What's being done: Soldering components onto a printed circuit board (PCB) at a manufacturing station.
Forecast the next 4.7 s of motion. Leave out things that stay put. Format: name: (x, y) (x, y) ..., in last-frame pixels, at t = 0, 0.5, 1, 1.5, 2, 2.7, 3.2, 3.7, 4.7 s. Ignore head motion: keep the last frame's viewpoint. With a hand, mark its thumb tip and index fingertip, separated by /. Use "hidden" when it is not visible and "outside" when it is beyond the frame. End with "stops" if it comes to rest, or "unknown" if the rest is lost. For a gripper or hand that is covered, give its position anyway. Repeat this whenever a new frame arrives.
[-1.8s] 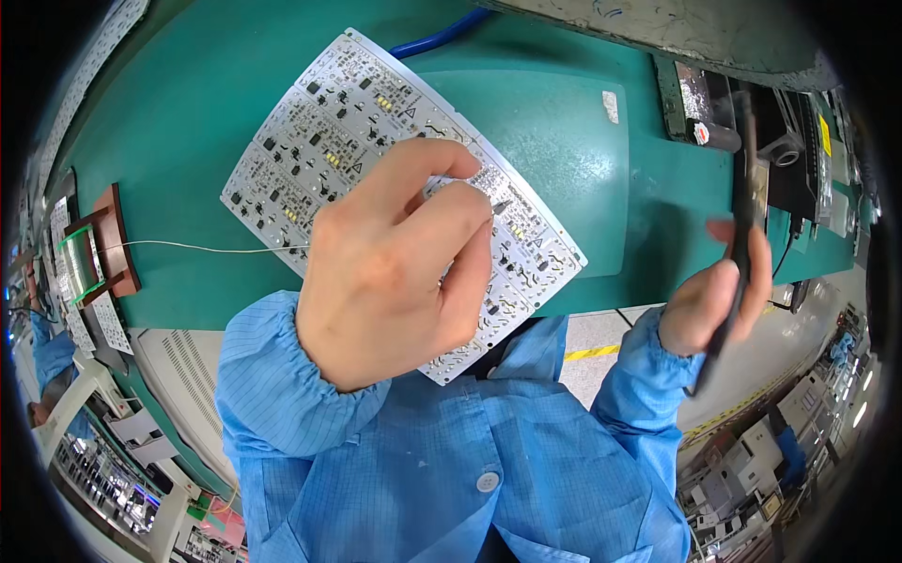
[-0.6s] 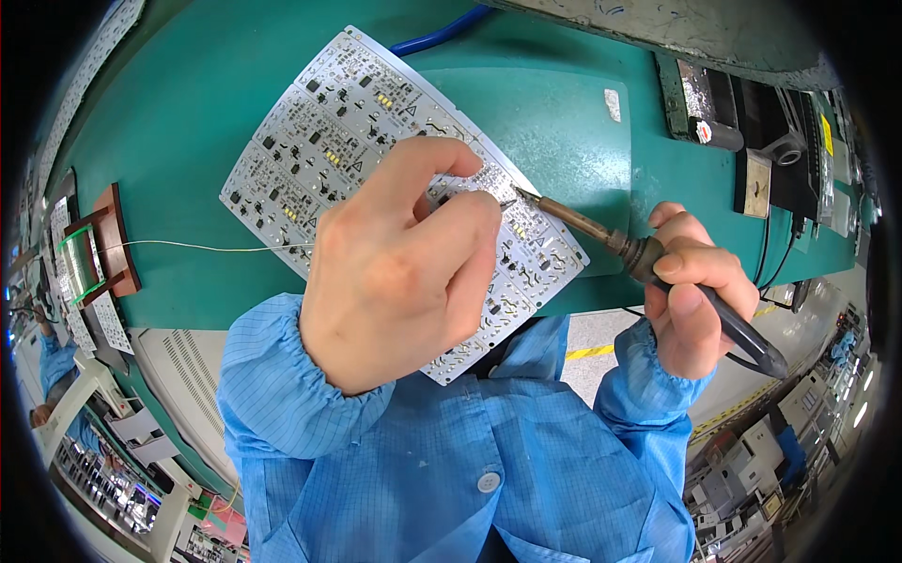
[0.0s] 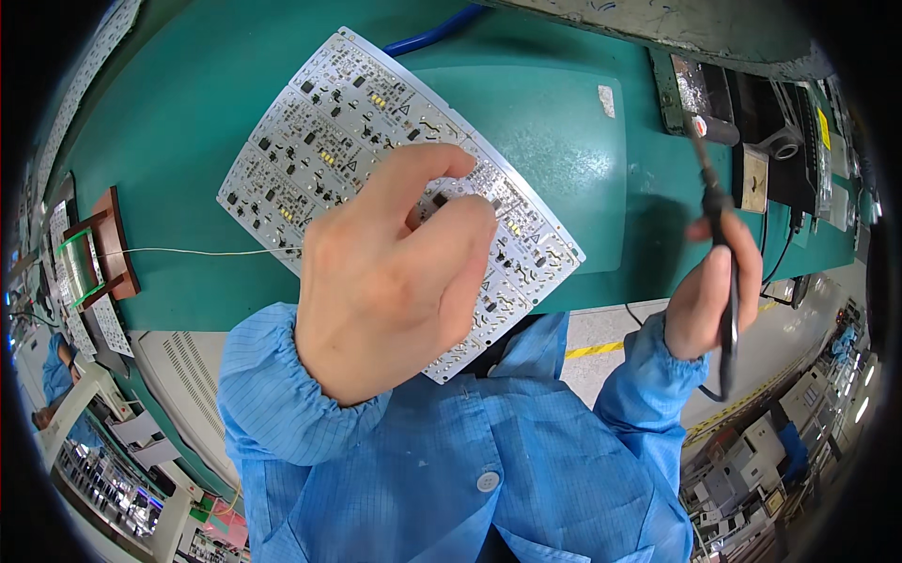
white circuit board panel: (381, 162) (381, 162) (381, 162) (381, 162) (381, 162) (381, 162) (381, 162) (410, 215) (468, 200)
black soldering iron: (719, 225) (647, 271) (646, 265) (648, 265) (709, 241) (670, 243) (670, 243) (575, 309) (687, 326)
solder wire: (233, 253) (234, 258) (234, 256) (234, 257) (178, 254) (227, 261) (226, 265) (125, 220) (247, 345)
left hand: (463, 232)/(475, 224) (469, 229)/(482, 222) (468, 225)/(485, 219) (469, 233)/(482, 225) (394, 202)/(404, 192) (474, 238)/(485, 235) (476, 225)/(493, 220) (228, 149)/(229, 157) (454, 395)/(481, 384)
right hand: (716, 256)/(725, 210) (670, 317)/(664, 281) (676, 311)/(667, 272) (680, 308)/(671, 273) (682, 255)/(709, 215) (636, 276)/(671, 230) (636, 280)/(672, 233) (496, 347)/(585, 327) (607, 365)/(689, 362)

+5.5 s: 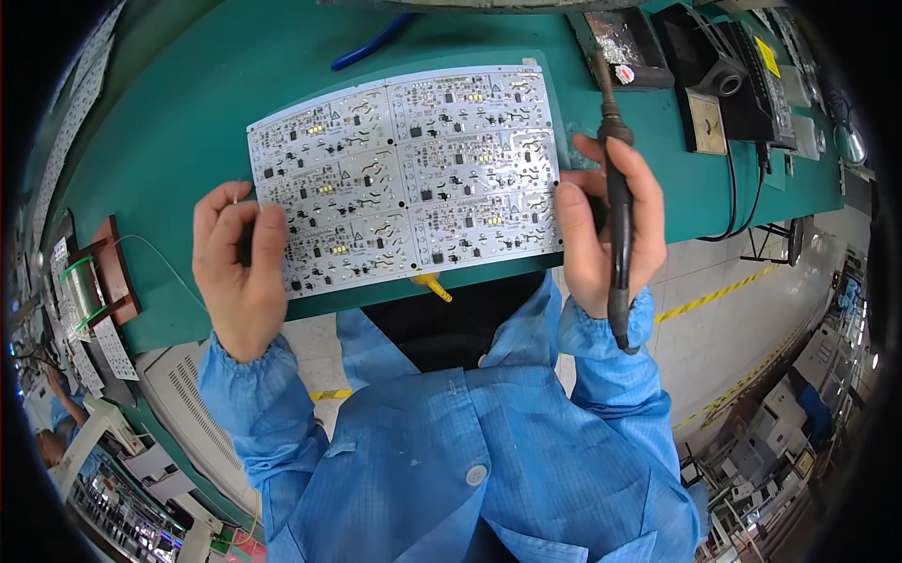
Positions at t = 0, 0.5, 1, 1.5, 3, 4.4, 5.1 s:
white circuit board panel: (400, 175) (389, 288) (400, 311) (409, 328) (441, 345) (530, 306) (477, 298)
black soldering iron: (617, 176) (662, 189) (672, 220) (672, 237) (665, 239) (674, 196) (669, 215)
solder wire: (172, 270) (174, 305) stops
left hand: (270, 211)/(265, 210) (173, 324)/(175, 277) (195, 346)/(168, 316) (187, 357)/(174, 324) (326, 404)/(217, 480) (429, 374)/(297, 554) (348, 338)/(196, 430)
right hand: (572, 191)/(615, 140) (569, 259)/(674, 175) (594, 286)/(672, 221) (597, 284)/(671, 241) (598, 278)/(662, 244) (637, 264)/(663, 201) (623, 240)/(672, 207)

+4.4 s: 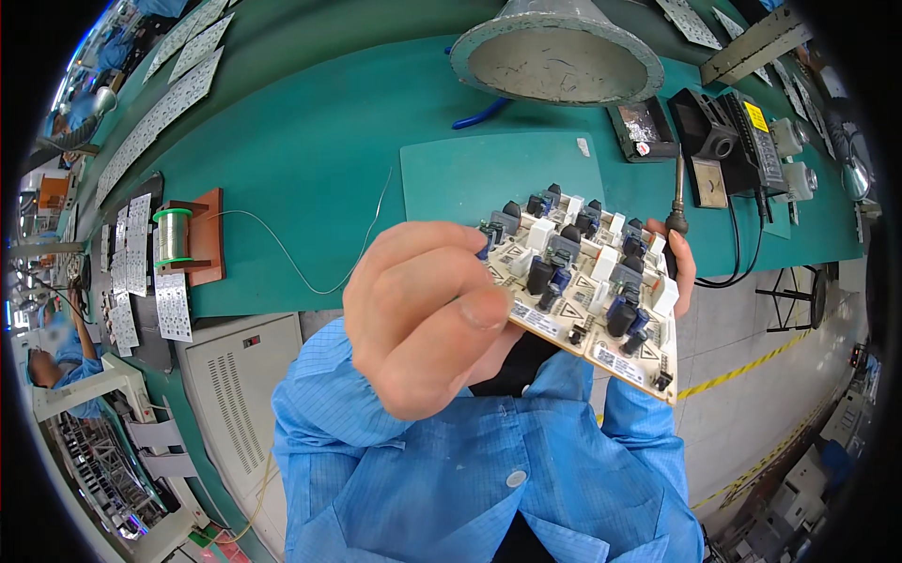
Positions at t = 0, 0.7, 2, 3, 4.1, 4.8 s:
white circuit board panel: (581, 279) (546, 275) (516, 264) (518, 215) (504, 209) (504, 209)
black soldering iron: (676, 225) (673, 238) (677, 230) (605, 206) (556, 179) (562, 203)
solder wire: (299, 274) (299, 274) (299, 274) (283, 254) (301, 241) (303, 243)
left hand: (530, 281)/(489, 286) (474, 269)/(403, 254) (416, 263)/(362, 242) (389, 223)/(388, 213) (444, 221)/(440, 222) (448, 225)/(439, 222)
right hand: (653, 276)/(671, 232) (643, 260)/(674, 232) (645, 250)/(675, 227) (636, 240)/(625, 200) (583, 179)/(568, 169) (591, 210)/(585, 194)

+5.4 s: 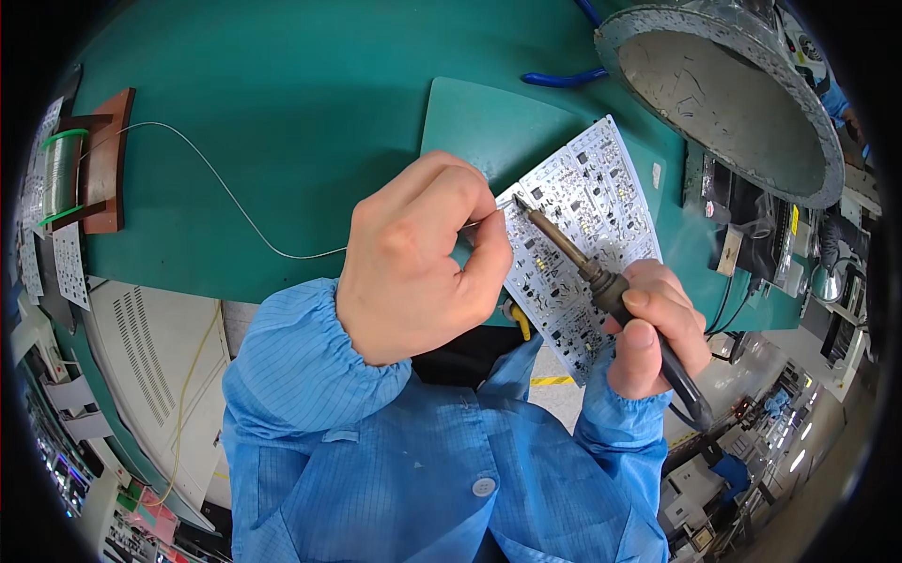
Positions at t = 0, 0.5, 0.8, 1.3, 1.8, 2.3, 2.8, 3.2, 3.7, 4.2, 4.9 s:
white circuit board panel: (578, 245) (578, 245) (577, 250) (593, 257) (590, 254) (589, 253) (589, 252) (589, 252) (590, 251) (575, 245) (580, 247)
black soldering iron: (610, 293) (606, 300) (674, 274) (688, 306) (611, 320) (614, 320) (608, 324) (605, 324) (612, 327) (703, 276) (653, 264)
solder wire: (240, 208) (237, 211) (210, 214) (210, 214) (210, 214) (210, 214) (210, 214) (210, 214) (210, 214) (210, 214) (239, 202)
left hand: (482, 213)/(484, 219) (476, 200)/(469, 216) (485, 196)/(476, 185) (523, 223)/(525, 205) (522, 223)/(530, 203) unknown
right hand: (625, 330)/(629, 294) (621, 344)/(627, 304) (647, 318)/(682, 271) (649, 358)/(691, 314) (613, 362)/(623, 330) (602, 362)/(617, 335) (590, 359)/(601, 346) (588, 353)/(599, 346) (597, 360)/(610, 351) (686, 284)/(706, 257) (684, 325)/(676, 277)

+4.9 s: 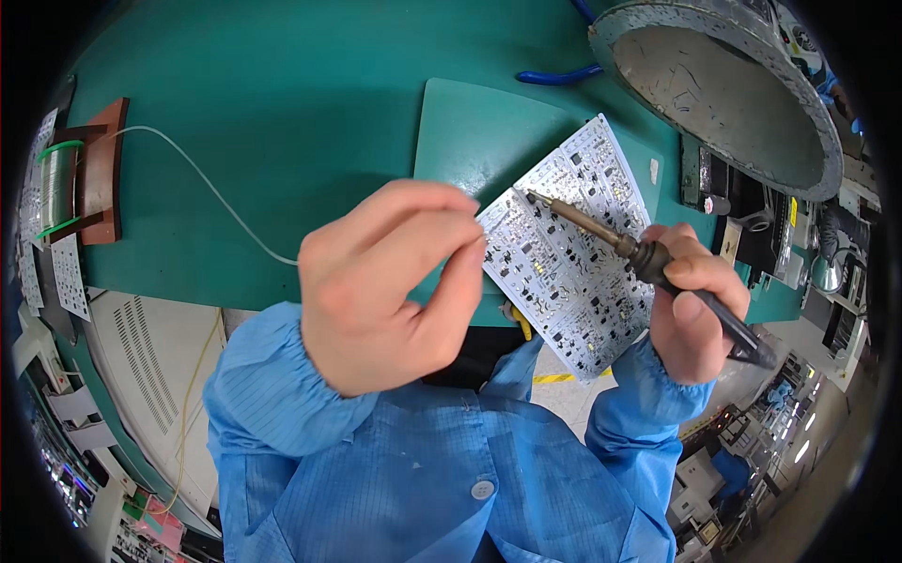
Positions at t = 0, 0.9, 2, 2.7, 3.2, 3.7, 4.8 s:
black soldering iron: (650, 262) (647, 225) (631, 261) (637, 253) (709, 271) (606, 314) (609, 301)
left hand: (460, 241)/(471, 232) (479, 223)/(485, 227) (478, 224)/(484, 224) (481, 223)/(486, 227) (469, 239)/(463, 239) stops
right hand: (682, 323)/(674, 274) (698, 265)/(669, 227) (657, 316)/(652, 272) (672, 306)/(660, 261) (708, 285)/(727, 261) (614, 368)/(623, 323) (628, 349)/(630, 309)

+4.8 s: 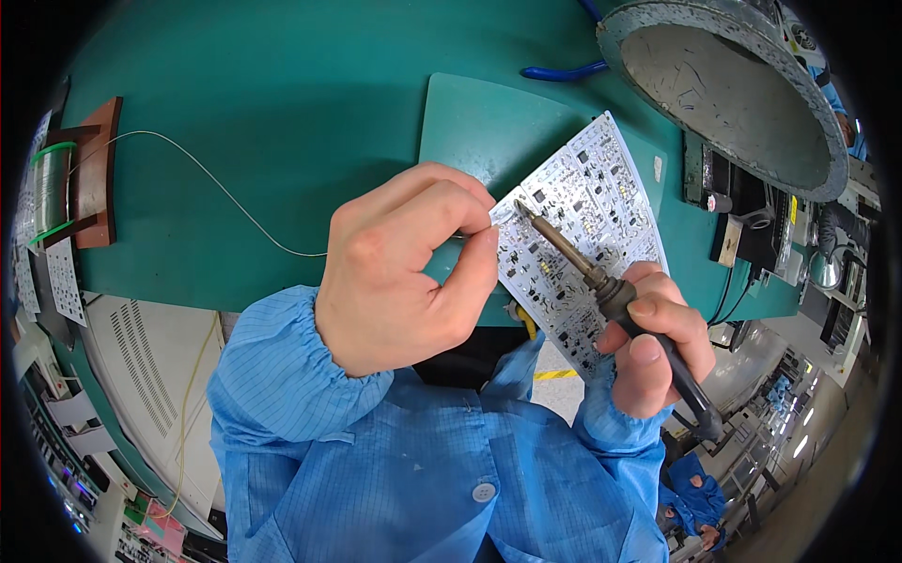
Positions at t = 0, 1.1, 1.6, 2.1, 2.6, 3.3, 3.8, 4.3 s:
white circuit board panel: (581, 243) (575, 248) (593, 335) (549, 269) (570, 221) (515, 235) (521, 232) (521, 232)
black soldering iron: (617, 300) (703, 288) (752, 362) (742, 357) (723, 306) (684, 257) (660, 338) (726, 300)
solder wire: (240, 207) (192, 185) (192, 185) (192, 185) (192, 185) (170, 231) (411, 375) (479, 246)
left hand: (474, 231)/(478, 235) (455, 234)/(457, 217) (419, 251)/(449, 184) (313, 178)/(392, 133) (382, 237)/(383, 208) (265, 267)/(272, 254) (556, 409)/(575, 403) (578, 324)/(607, 323)
right hand: (637, 349)/(638, 308) (678, 288)/(708, 269) (705, 348)/(756, 360) (677, 344)/(744, 368) (685, 306)/(732, 290) (643, 260)/(687, 241) (622, 397)/(667, 357) (701, 346)/(731, 310)

